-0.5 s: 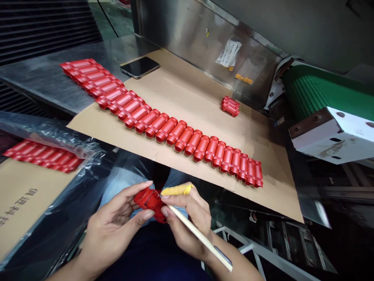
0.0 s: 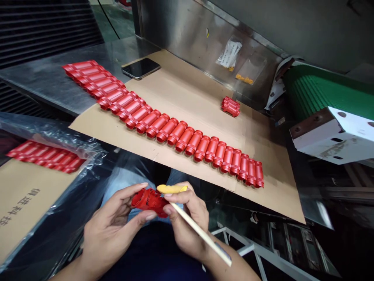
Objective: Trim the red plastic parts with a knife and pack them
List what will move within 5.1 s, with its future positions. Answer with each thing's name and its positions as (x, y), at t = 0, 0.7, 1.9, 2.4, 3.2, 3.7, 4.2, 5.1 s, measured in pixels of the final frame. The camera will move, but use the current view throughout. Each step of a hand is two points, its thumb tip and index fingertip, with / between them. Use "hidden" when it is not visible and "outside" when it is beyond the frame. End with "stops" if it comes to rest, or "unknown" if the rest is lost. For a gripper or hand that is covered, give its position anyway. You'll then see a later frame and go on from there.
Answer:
cream-handled utility knife: (198, 232) (221, 206) (280, 192) (331, 253) (206, 215) (198, 215) (204, 213) (196, 202)
red plastic tube part: (150, 202) (152, 204) (267, 178) stops
red plastic tube part: (230, 109) (230, 109) (230, 109) (212, 133) (165, 196) (153, 191) (152, 187) (154, 191)
left hand: (153, 207)/(146, 185) (147, 198)/(148, 178) (240, 120)/(228, 117) unknown
right hand: (164, 207)/(163, 200) (201, 217)/(188, 215) (277, 185)/(272, 180) (311, 223)/(277, 221) (184, 197)/(182, 207) (173, 201)/(170, 208) (175, 200)/(175, 207) (161, 201)/(165, 204)

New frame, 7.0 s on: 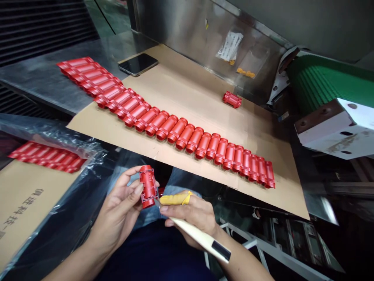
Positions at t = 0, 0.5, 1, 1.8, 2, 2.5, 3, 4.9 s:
cream-handled utility knife: (196, 235) (197, 237) (199, 238) (193, 246) (190, 250) (192, 257) (187, 274) hidden
red plastic tube part: (148, 187) (149, 188) (150, 191) (150, 196) (151, 197) (154, 204) (154, 204) (150, 191)
left hand: (146, 184)/(144, 168) (146, 186)/(146, 169) (147, 185)/(149, 170) (152, 184)/(161, 175) (152, 186)/(164, 177) (161, 191)/(169, 185) (161, 191)/(169, 186) (150, 182)/(155, 172)
right hand: (165, 224)/(159, 211) (164, 226)/(157, 215) (165, 227)/(160, 216) (156, 237)/(149, 225) (155, 235)/(145, 224) (155, 237)/(148, 234) (148, 237)/(156, 237) unknown

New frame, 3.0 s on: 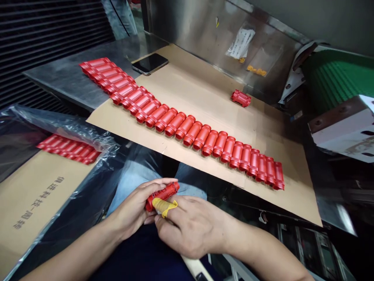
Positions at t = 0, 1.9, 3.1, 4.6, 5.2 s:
cream-handled utility knife: (192, 264) hidden (204, 233) (208, 229) (203, 241)
red plastic tube part: (162, 196) (158, 183) (148, 186) (151, 187) (152, 185)
left hand: (168, 184)/(175, 181) (159, 175)/(163, 166) (149, 188)/(136, 182) (153, 188)/(142, 177) (154, 183)/(147, 174)

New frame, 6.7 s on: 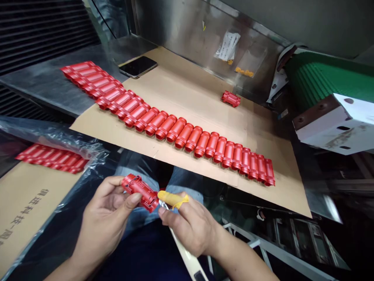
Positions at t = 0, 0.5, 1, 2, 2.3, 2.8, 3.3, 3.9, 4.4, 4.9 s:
cream-handled utility knife: (186, 254) (197, 242) (186, 238) (188, 240) (190, 241) (190, 240) (189, 241) (195, 236) (184, 247) (231, 212)
red plastic tube part: (140, 193) (140, 199) (145, 199) (145, 201) (144, 200) (144, 201) (145, 200) (145, 201) (144, 200) (148, 201)
left hand: (141, 193)/(132, 184) (145, 207)/(132, 199) (149, 203)/(144, 199) (151, 207)/(146, 202) (148, 205)/(141, 200) (149, 206)/(144, 201) (151, 205)/(145, 201) (150, 206)/(143, 200) (147, 206)/(143, 200) (146, 200)/(136, 185)
right hand: (165, 222)/(157, 214) (169, 216)/(163, 207) (156, 220)/(153, 206) (161, 217)/(157, 207) (166, 215)/(160, 208) (160, 217)/(154, 207) (158, 219)/(152, 209) (162, 221)/(156, 208) (157, 220)/(151, 210) (226, 240)/(215, 235)

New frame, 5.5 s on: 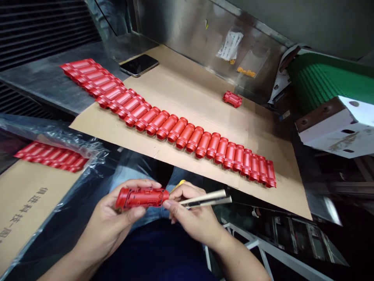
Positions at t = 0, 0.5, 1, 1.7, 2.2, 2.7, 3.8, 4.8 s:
cream-handled utility knife: (200, 201) (194, 246) (194, 244) (194, 245) (192, 255) (198, 244) (194, 238) (197, 240)
red plastic tube part: (142, 198) (144, 192) (145, 193) (150, 199) (151, 201) (150, 204) (138, 193) (134, 201)
left hand: (145, 201)/(147, 183) (141, 186)/(149, 172) (142, 190)/(151, 175) (148, 190)/(160, 176) (150, 191)/(160, 179) (151, 192)/(163, 181) (145, 197)/(140, 182) (142, 204)/(133, 189)
right hand: (163, 201)/(168, 203) (154, 235)/(149, 220) (154, 231)/(149, 222) (154, 238)/(148, 225) (152, 237)/(145, 232) (151, 247)/(146, 233) (166, 216)/(161, 204) (170, 215)/(164, 207)

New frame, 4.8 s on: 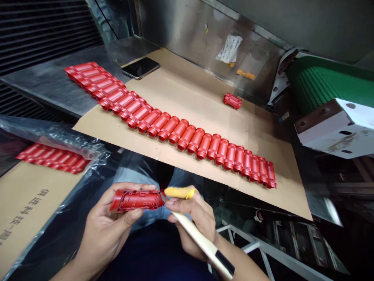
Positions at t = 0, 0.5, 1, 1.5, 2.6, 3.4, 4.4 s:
cream-handled utility knife: (200, 240) (195, 248) (208, 216) (196, 246) (195, 246) (202, 233) (203, 233)
red plastic tube part: (137, 201) (146, 194) (147, 201) (139, 204) (139, 205) (143, 200) (142, 201)
left hand: (145, 204)/(136, 189) (149, 189)/(149, 190) (150, 204)/(147, 188) (151, 204)/(140, 194) (154, 208)/(140, 196) (150, 200)/(147, 188) (149, 200)/(144, 189)
right hand: (172, 215)/(167, 207) (169, 212)/(158, 204) (192, 240)/(183, 234) (173, 216)/(169, 201) (172, 213)/(166, 202) (170, 219)/(164, 206) (171, 219)/(165, 209)

